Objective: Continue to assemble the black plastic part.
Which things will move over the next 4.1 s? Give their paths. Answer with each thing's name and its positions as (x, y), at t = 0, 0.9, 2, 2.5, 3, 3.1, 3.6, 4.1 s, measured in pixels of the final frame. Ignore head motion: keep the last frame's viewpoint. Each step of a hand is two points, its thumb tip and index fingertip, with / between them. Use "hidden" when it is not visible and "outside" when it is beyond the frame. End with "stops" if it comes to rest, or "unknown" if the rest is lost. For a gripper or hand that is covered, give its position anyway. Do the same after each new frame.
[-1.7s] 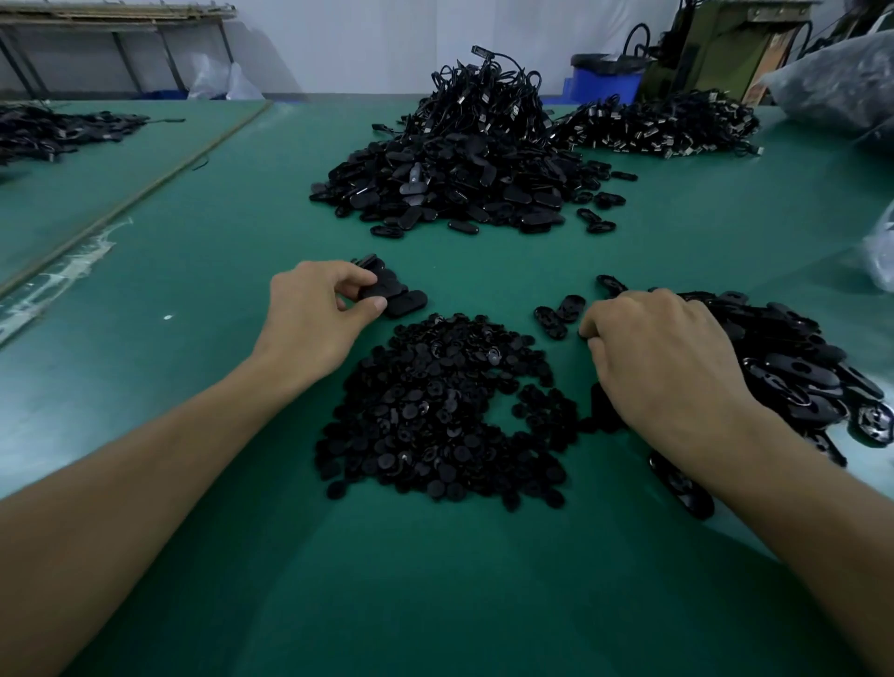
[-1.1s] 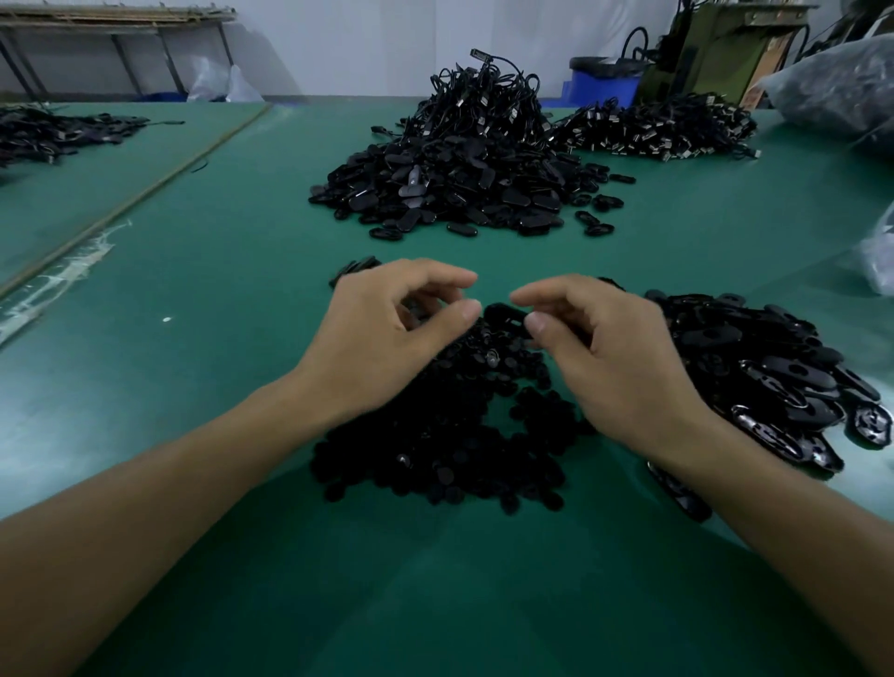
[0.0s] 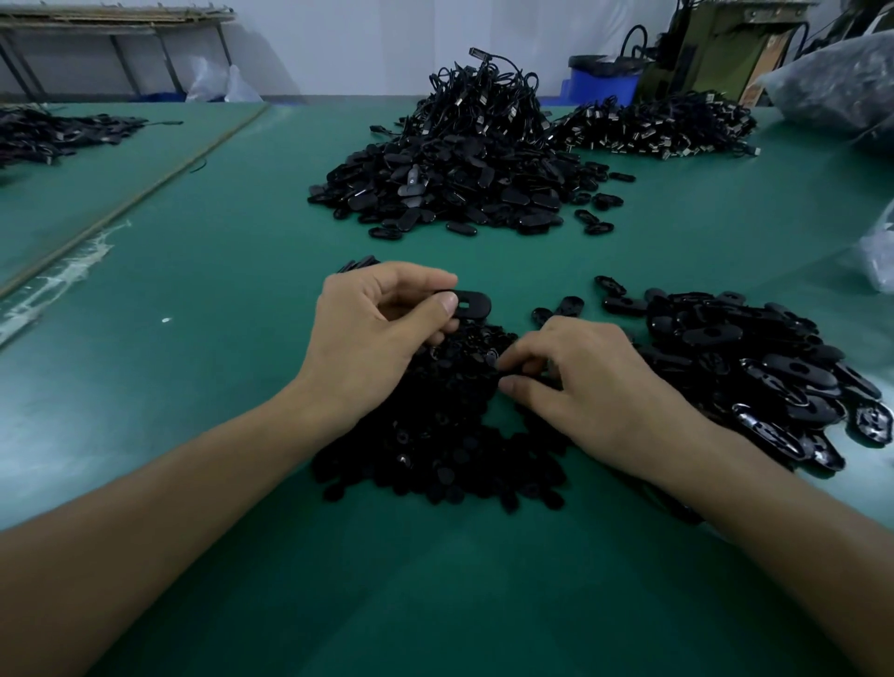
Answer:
black oval plastic shell: (464, 304) (467, 306) (469, 311) (470, 312) (469, 312) (469, 312) (484, 331) (495, 333)
left hand: (449, 300)/(453, 284) (455, 308)/(457, 293) (458, 313)/(460, 298) (458, 314)/(461, 299) (459, 314)/(461, 301) (459, 315)/(461, 303) (492, 338)/(497, 322) (495, 350)/(503, 326)
right hand: (496, 376)/(492, 365) (502, 352)/(494, 361) (512, 348)/(493, 350) (506, 352)/(485, 345) (506, 346)/(498, 341) (509, 347)/(497, 343) (500, 342)/(494, 339) (509, 333)/(505, 333)

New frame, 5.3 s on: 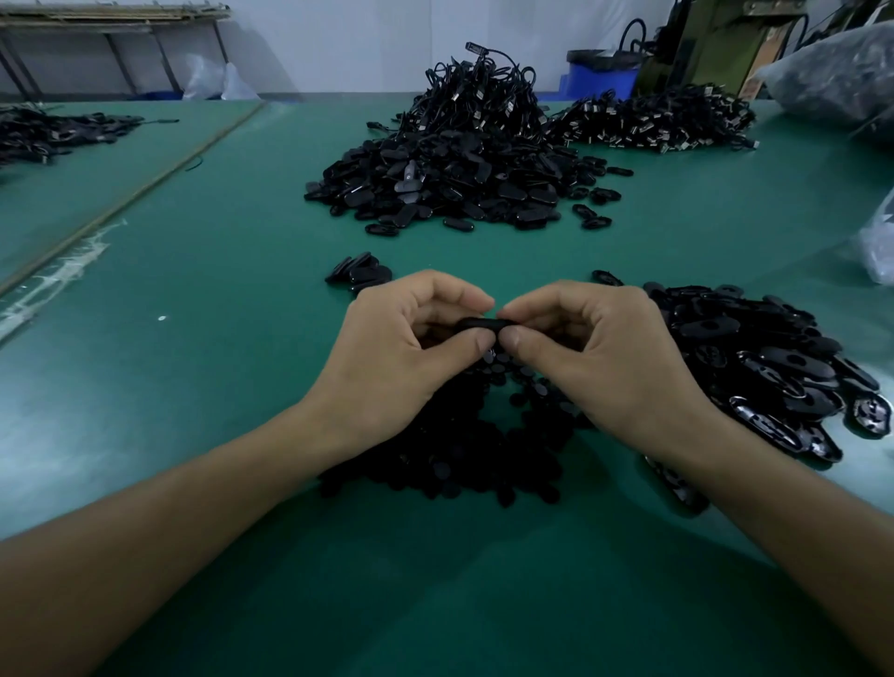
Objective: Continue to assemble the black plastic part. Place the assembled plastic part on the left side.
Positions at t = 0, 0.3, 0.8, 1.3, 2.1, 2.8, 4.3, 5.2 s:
black oval plastic shell: (487, 327) (489, 328) (492, 337) (395, 267) (373, 280) (371, 273) stops
black oval plastic shell: hidden hidden hidden hidden (570, 311) (504, 310) (469, 286) (478, 298)
left hand: (490, 340)/(491, 306) (487, 342)/(491, 317) (490, 349)/(492, 332) (389, 276)/(399, 246) (375, 283)/(363, 270) (494, 314)/(500, 304) (456, 291)/(484, 263) (471, 300)/(475, 290)
right hand: (498, 332)/(495, 317) (497, 337)/(499, 332) (498, 344)/(503, 344) (586, 331)/(595, 315) (560, 302)/(572, 309) (503, 316)/(498, 287) (490, 373)/(483, 369) (496, 365)/(486, 358)

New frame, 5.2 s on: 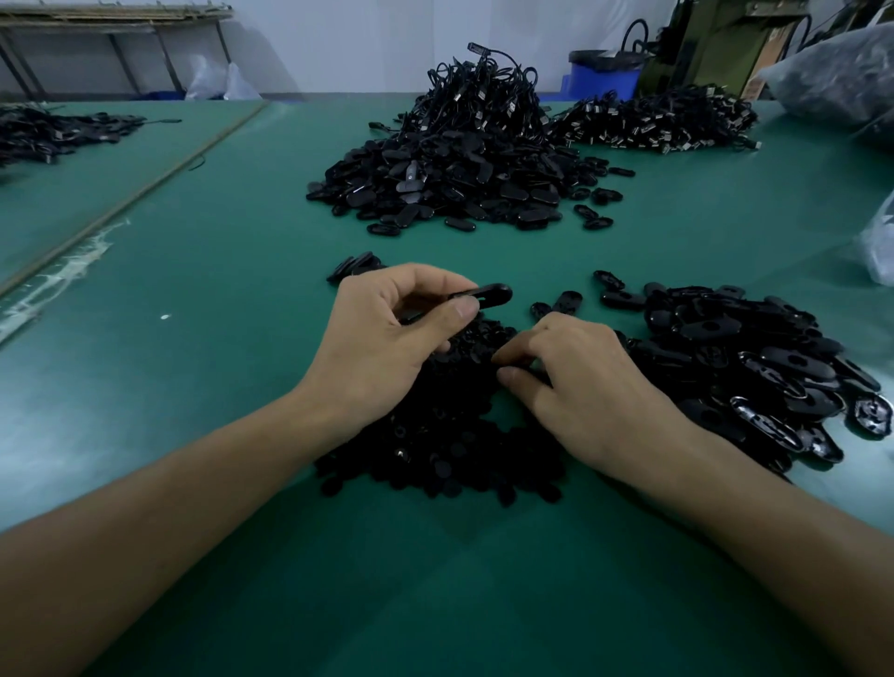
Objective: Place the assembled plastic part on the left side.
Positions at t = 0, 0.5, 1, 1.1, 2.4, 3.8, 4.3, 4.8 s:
black oval plastic shell: (479, 297) (464, 288) (493, 311) (490, 312) (478, 307) (478, 309) (481, 309) (491, 321)
left hand: (473, 300)/(477, 290) (454, 296)/(460, 269) (487, 321)/(489, 305) (489, 325)/(488, 307) (470, 317)/(467, 302) (470, 318)/(468, 302) (473, 319)/(472, 306) (491, 332)/(492, 317)
right hand: (497, 364)/(487, 357) (509, 338)/(523, 355) (500, 339)/(509, 346) (502, 342)/(510, 350) (497, 332)/(504, 328) (500, 329)/(508, 329) (494, 337)/(501, 338) (499, 317)/(503, 312)

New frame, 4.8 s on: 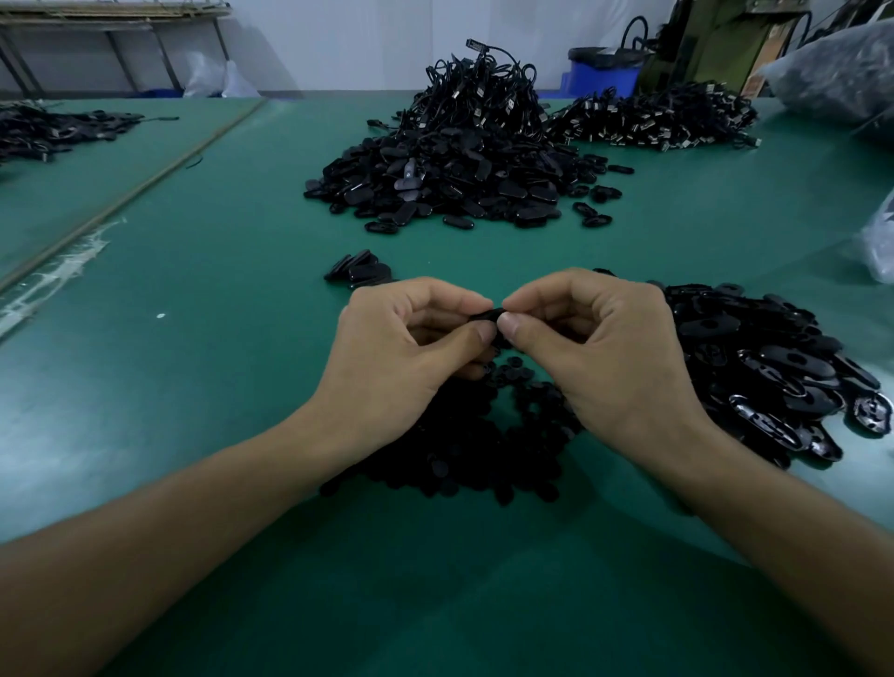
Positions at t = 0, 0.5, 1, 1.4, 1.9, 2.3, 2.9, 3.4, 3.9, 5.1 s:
black oval plastic shell: (489, 320) (492, 326) (488, 330) (455, 329) (485, 324) (485, 325) (485, 327) (479, 324) (488, 329) (488, 321)
left hand: (489, 331)/(490, 315) (495, 348)/(499, 317) (485, 344)/(497, 319) (465, 328)/(476, 313) (484, 338)/(492, 319) (486, 337)/(487, 315) (484, 339)/(487, 322) (480, 329)/(482, 319) (483, 336)/(486, 325) (489, 332)/(489, 318)
right hand: (497, 315)/(501, 311) (505, 328)/(502, 328) (509, 333)/(515, 338) (487, 343)/(475, 331) (495, 330)/(491, 316) (493, 336)/(496, 326) (498, 336)/(489, 321) (497, 331)/(488, 322) (501, 333)/(495, 323) (510, 317)/(492, 304)

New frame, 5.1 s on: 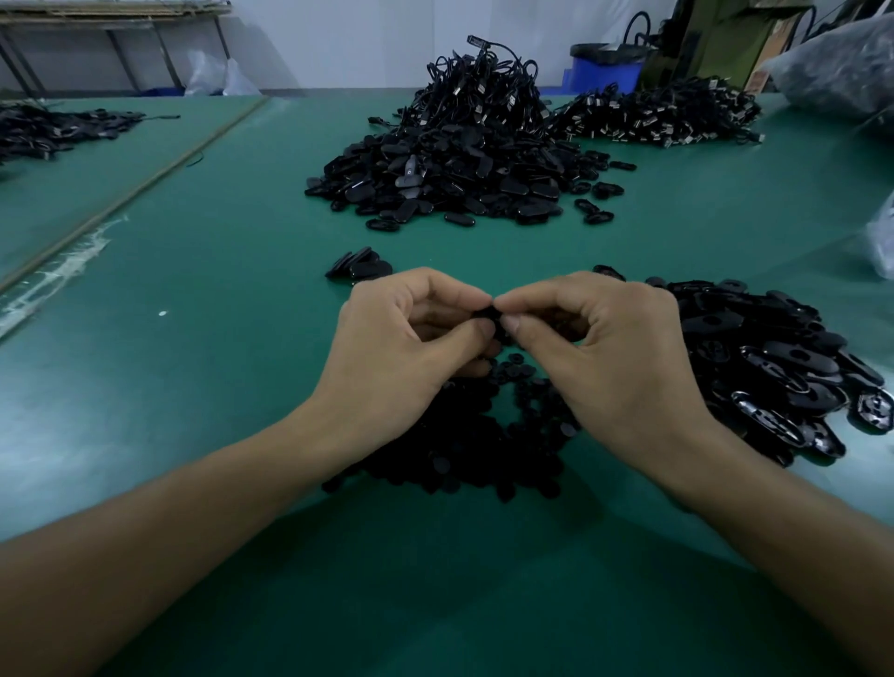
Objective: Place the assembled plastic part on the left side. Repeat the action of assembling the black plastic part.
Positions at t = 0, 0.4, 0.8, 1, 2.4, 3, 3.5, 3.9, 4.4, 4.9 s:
black oval plastic shell: (489, 317) (489, 323) (492, 323) (480, 329) (484, 322) (483, 323) (374, 265) (380, 287) hidden hidden
left hand: (490, 328)/(490, 314) (492, 332)/(496, 316) (497, 339)/(501, 316) (479, 339)/(494, 314) (485, 332)/(489, 311) (491, 332)/(491, 316) (370, 262)/(372, 246) (382, 290)/(368, 286) (458, 291)/(462, 289) (474, 308)/(477, 287)
right hand: (511, 313)/(492, 300) (509, 320)/(491, 313) (500, 325)/(520, 328) (503, 334)/(505, 338) (493, 332)/(492, 322) (496, 328)/(489, 324) (584, 333)/(585, 328) (619, 320)/(614, 330) (516, 316)/(512, 298) (507, 311)/(510, 294)

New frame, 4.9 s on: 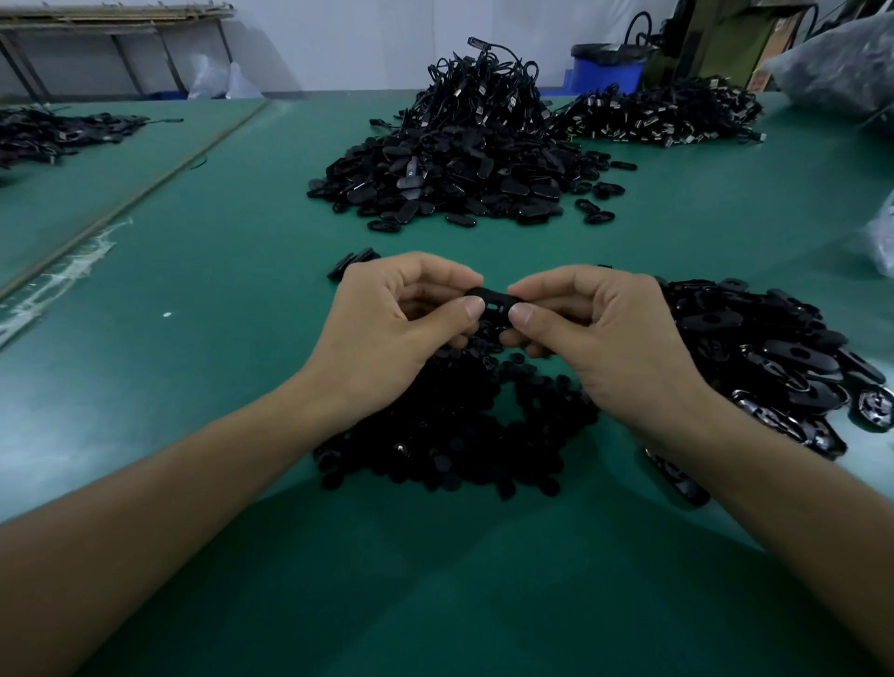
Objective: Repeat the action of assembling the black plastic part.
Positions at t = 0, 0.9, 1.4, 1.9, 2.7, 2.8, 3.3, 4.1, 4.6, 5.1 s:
black oval plastic shell: (494, 304) (492, 287) (473, 283) (473, 294) (472, 295) (472, 296) (474, 301) (475, 307) (479, 311) (488, 316)
left hand: (474, 308)/(478, 287) (492, 317)/(488, 282) (459, 295)/(479, 257) (457, 295)/(469, 272) (457, 297)/(469, 277) (459, 298)/(471, 278) (462, 303)/(475, 282) (472, 311)/(478, 287) (482, 321)/(489, 296) (494, 324)/(502, 299)
right hand: (507, 311)/(510, 293) (502, 317)/(506, 309) (478, 385)/(482, 367) (483, 370)/(484, 369) (487, 377)/(488, 377) (491, 374)/(490, 373) (505, 339)/(506, 349) (493, 330)/(491, 335) (495, 326)/(479, 316) (506, 320)/(497, 315)

